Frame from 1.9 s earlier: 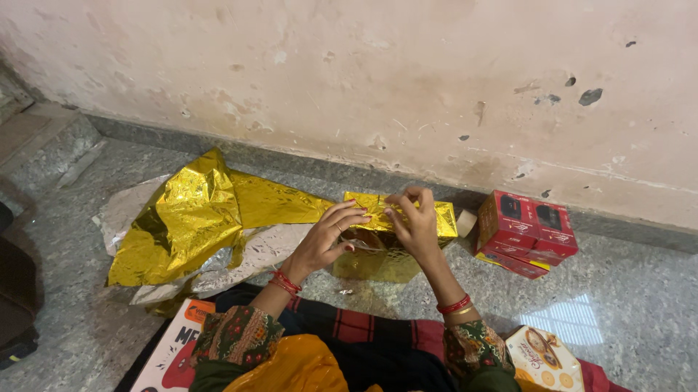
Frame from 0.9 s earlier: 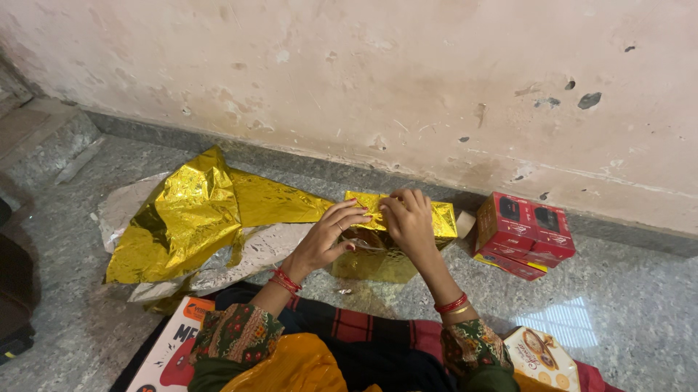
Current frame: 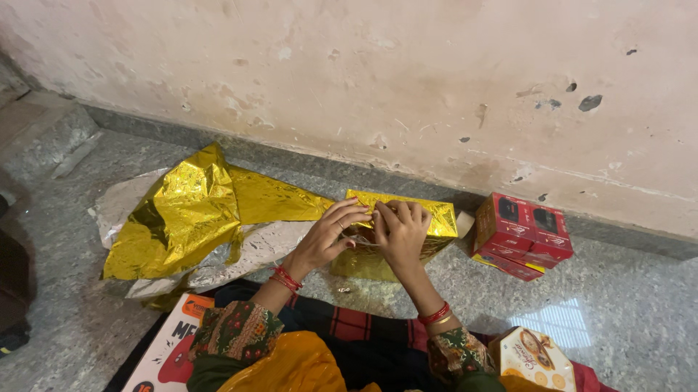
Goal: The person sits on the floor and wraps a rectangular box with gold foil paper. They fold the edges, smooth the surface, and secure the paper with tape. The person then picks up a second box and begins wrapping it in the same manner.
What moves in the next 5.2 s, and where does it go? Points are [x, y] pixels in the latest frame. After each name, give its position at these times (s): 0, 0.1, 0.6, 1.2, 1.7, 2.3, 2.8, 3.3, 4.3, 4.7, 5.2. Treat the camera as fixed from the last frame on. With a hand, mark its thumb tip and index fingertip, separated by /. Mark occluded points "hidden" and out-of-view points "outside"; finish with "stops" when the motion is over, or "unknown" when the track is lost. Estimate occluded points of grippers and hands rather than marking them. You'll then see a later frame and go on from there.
gold foil-wrapped box: [394, 233] [393, 233] [394, 234] [392, 234] [392, 234] [392, 234] [393, 234] [393, 235] [393, 233] [392, 227] [422, 205]
strip of clear tape: [363, 242] [362, 242] [364, 241] [363, 239] [365, 239] [364, 237] [365, 239] [366, 241] [344, 224] [333, 210] [323, 196]
left hand: [357, 246]/[370, 218] [357, 246]/[369, 217] [358, 246]/[369, 216] [357, 244]/[369, 218] [358, 245]/[369, 218] [359, 243]/[363, 214] [361, 244]/[364, 213] [360, 244]/[363, 213] [335, 225]/[347, 199] [332, 223]/[340, 193] [309, 205]/[331, 191]
right hand: [377, 213]/[379, 204] [376, 213]/[379, 204] [374, 213]/[377, 203] [376, 214]/[376, 207] [380, 214]/[381, 202] [373, 229]/[371, 210] [368, 229]/[369, 208] [379, 227]/[386, 196] [418, 259]/[420, 234] [410, 257]/[416, 231] [435, 232]/[455, 216]

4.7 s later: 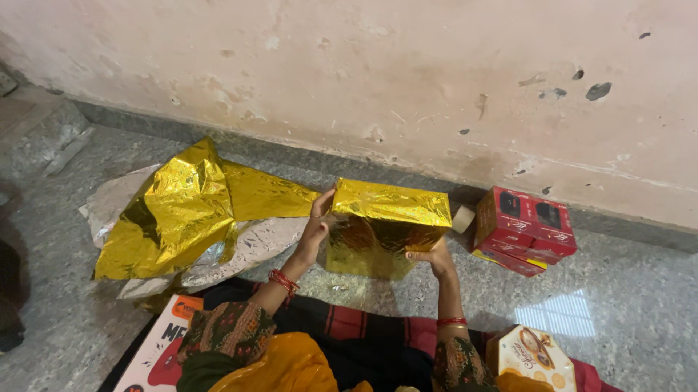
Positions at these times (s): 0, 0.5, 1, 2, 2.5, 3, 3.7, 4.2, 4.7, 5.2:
gold foil-wrapped box: [386, 226] [416, 202] [402, 215] [341, 192] stops
crinkled gold foil sheet: [172, 215] [172, 215] [172, 215] [172, 215] [172, 215] [172, 215] [172, 215] [172, 215] [129, 206] [200, 199]
gold and silver foil sheet: [262, 220] [262, 220] [262, 220] [262, 220] [262, 220] [262, 220] [262, 220] [206, 210] [203, 205] [289, 186]
strip of clear tape: [326, 209] [316, 194] [309, 183] [299, 190] [312, 194] [340, 219] [356, 238] [393, 238] [383, 237] [390, 237]
left hand: [323, 224]/[332, 192] [300, 205]/[324, 190] [299, 197]/[321, 202] [292, 195]/[301, 203] [303, 199]/[306, 199] [333, 217]/[332, 214] [335, 252]/[339, 232] [255, 226]/[219, 216] [213, 217]/[203, 218] [334, 191]/[336, 187]
right hand: [406, 255]/[412, 228] [431, 230]/[452, 213] [415, 239]/[423, 243] [349, 208]/[343, 212] [349, 217]/[338, 234] [355, 222]/[349, 218] [372, 239]/[371, 239] [409, 239]/[408, 240] [401, 238]/[399, 238] [408, 238]/[405, 239]

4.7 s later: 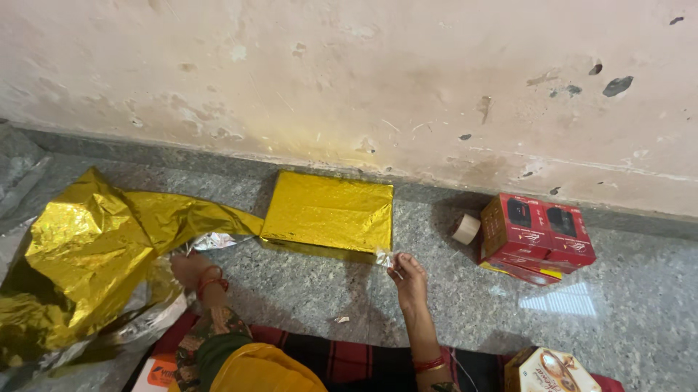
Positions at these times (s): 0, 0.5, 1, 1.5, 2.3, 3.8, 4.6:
crinkled gold foil sheet: [82, 261] [161, 256] [195, 254] [183, 243] [136, 248] [228, 252] [287, 249]
gold and silver foil sheet: [174, 245] [270, 221] [304, 230] [301, 211] [265, 208] [371, 231] [439, 238]
strip of clear tape: [384, 258] [391, 260] [398, 258] hidden hidden hidden hidden
left hand: [190, 253]/[178, 255] [324, 214]/[326, 209] [314, 220]/[314, 205] [291, 226]/[270, 198] [236, 212]/[206, 202] [385, 343]/[414, 331] [305, 251]/[303, 235]
right hand: [404, 257]/[401, 257] [411, 260]/[409, 261] [412, 256]/[406, 256] [382, 221]/[376, 212] [359, 224]/[342, 220] [455, 268]/[431, 249] [526, 281]/[492, 255]

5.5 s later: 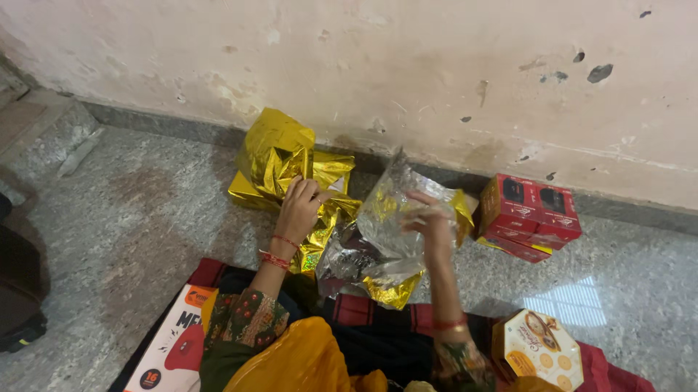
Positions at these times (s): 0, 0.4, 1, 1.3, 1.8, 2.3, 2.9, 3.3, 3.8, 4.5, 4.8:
crinkled gold foil sheet: [292, 185] [289, 186] [303, 201] [300, 203] [300, 195] [309, 212] [312, 227] [304, 228] [303, 212] [236, 201] [224, 207]
gold and silver foil sheet: [390, 234] [370, 240] [373, 243] [367, 247] [370, 242] [378, 243] [379, 237] [380, 237] [431, 205] [435, 218] [428, 227]
left hand: [315, 201]/[328, 194] [317, 200]/[320, 197] [332, 216]/[328, 212] [329, 214]/[325, 212] [334, 219]/[334, 208] [342, 218]/[336, 207] [334, 226]/[328, 215] [316, 222]/[310, 213] [237, 176]/[230, 171] [152, 203]/[141, 201] [146, 224]/[146, 222]
right hand: [430, 201]/[414, 210] [386, 202]/[373, 201] [393, 220]/[379, 221] [385, 231]/[375, 230] [391, 229]/[378, 233] [345, 263]/[345, 246] [383, 243]/[383, 245] [409, 234]/[404, 244] [515, 239]/[502, 228] [521, 241]/[511, 232] [519, 243]/[507, 235]

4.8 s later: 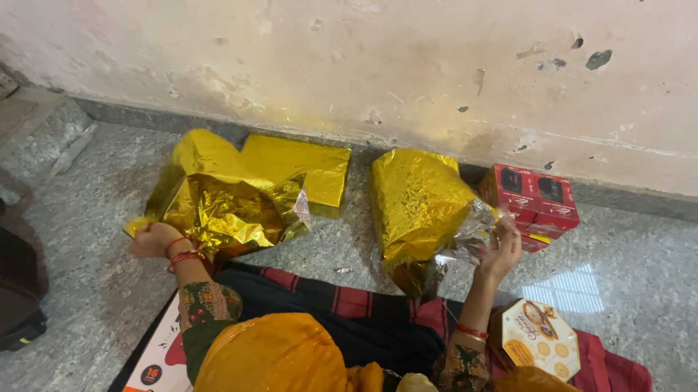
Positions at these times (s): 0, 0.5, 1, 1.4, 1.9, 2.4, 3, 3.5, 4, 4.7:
crinkled gold foil sheet: [221, 201] [207, 205] [248, 205] [260, 207] [258, 201] [254, 199] [255, 184] [205, 143] [274, 219] [274, 219]
gold and silver foil sheet: [425, 218] [419, 223] [416, 220] [420, 224] [412, 224] [356, 244] [351, 240] [354, 226] [466, 144] [483, 227]
left hand: [144, 220]/[143, 218] [146, 199]/[123, 219] [281, 236]/[274, 229] [303, 237]/[297, 234] [326, 217]/[324, 208] [321, 205]/[328, 195] [249, 211]/[235, 211] [164, 144]/[158, 145] [484, 209]/[496, 200] [441, 287]/[447, 241]
right hand: [518, 233]/[506, 225] [506, 228]/[500, 220] [528, 230]/[511, 215] [521, 231]/[505, 218] [506, 230]/[478, 205] [349, 271]/[319, 255] [459, 229]/[431, 214] [523, 244]/[485, 215] [609, 294]/[589, 237] [592, 275]/[574, 248]

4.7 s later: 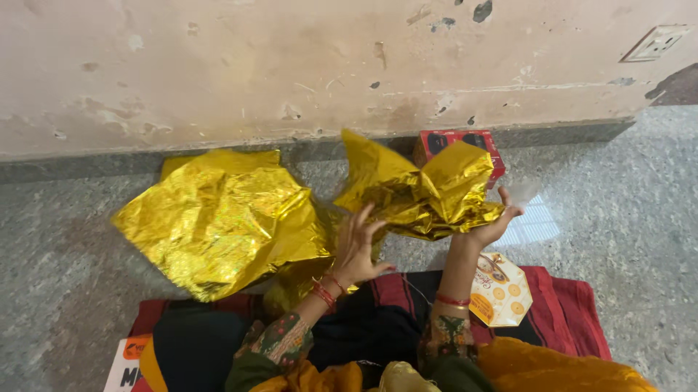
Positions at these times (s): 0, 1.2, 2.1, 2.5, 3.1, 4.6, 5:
crinkled gold foil sheet: [224, 223] [224, 223] [224, 223] [224, 223] [224, 223] [187, 238] [172, 217]
gold and silver foil sheet: [420, 194] [456, 240] [417, 248] [443, 250] [464, 248] [482, 259] [482, 259]
octagonal white and orange box: [497, 290] [497, 290] [497, 290] [489, 294] [523, 232] [453, 237] [453, 237]
left hand: [392, 263]/[383, 218] [417, 270]/[411, 219] [423, 259]/[414, 239] [447, 266]/[450, 261] [460, 241]/[470, 242] [260, 243]/[265, 233] [285, 242]/[297, 233]
right hand: [521, 213]/[501, 191] [547, 212]/[534, 201] [543, 243]/[539, 240] [526, 286]/[529, 275] [564, 244]/[544, 228] [337, 188]/[326, 184] [350, 199]/[332, 200]

